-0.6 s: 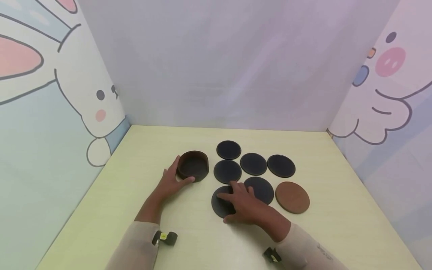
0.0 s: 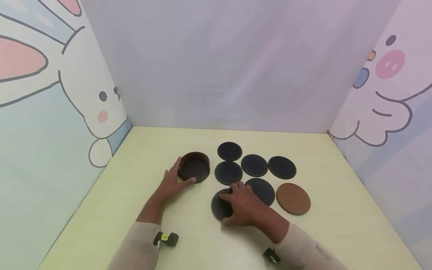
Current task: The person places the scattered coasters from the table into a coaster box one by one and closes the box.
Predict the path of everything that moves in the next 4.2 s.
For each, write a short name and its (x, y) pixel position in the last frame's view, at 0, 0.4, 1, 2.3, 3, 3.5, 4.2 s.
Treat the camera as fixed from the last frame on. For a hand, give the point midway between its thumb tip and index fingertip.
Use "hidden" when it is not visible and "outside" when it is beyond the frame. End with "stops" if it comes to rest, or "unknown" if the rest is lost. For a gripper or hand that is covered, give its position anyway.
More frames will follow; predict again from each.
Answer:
black round coaster: (227, 205) (225, 201) (223, 195) (209, 165) (201, 163) (193, 163) (193, 166)
right hand: (221, 211) (219, 206) (219, 198) (204, 168) (196, 165) (190, 166) (191, 164)

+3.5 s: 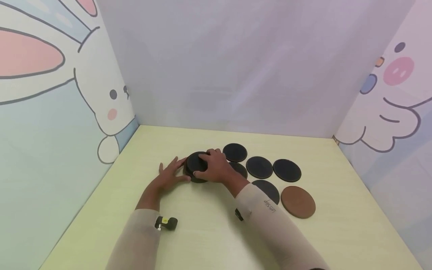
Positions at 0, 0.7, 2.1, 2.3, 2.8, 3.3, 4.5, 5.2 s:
black round coaster: (236, 172) (236, 172) (236, 172) (236, 172) (233, 174) (233, 173) (234, 173) (232, 163)
right hand: (196, 165) (197, 164) (223, 162) (224, 169) (225, 180) (228, 179) (229, 178) (229, 164)

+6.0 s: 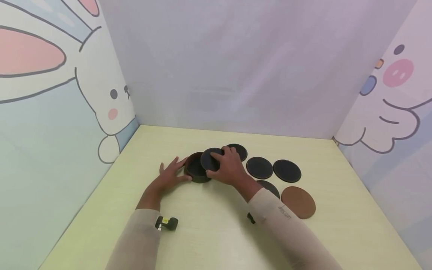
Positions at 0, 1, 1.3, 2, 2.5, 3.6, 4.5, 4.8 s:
black round coaster: (213, 160) (200, 163) (199, 163) (199, 165) stops
right hand: (209, 163) (195, 168) (194, 166) (195, 164) (208, 152) (228, 154) stops

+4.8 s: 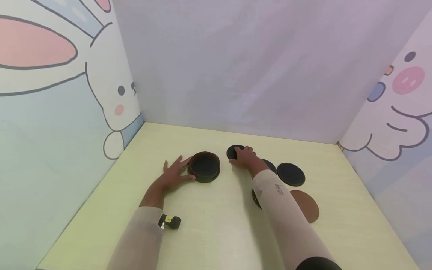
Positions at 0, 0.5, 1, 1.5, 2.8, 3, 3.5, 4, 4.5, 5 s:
black round coaster: (238, 154) (238, 154) (237, 155) (236, 153) (205, 161) (203, 163) stops
right hand: (233, 154) (234, 154) (234, 154) (231, 153) (201, 163) (199, 166) (198, 168) (199, 165) (200, 165) (204, 163)

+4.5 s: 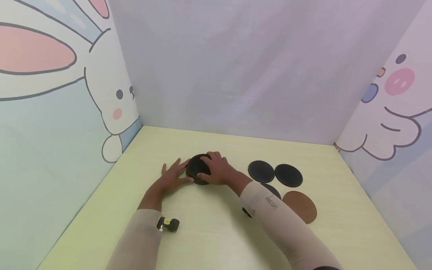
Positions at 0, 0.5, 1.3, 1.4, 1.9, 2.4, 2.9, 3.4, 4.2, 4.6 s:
right hand: (198, 167) (202, 165) (218, 163) (220, 163) (236, 163) (248, 166) (254, 167) (255, 172) stops

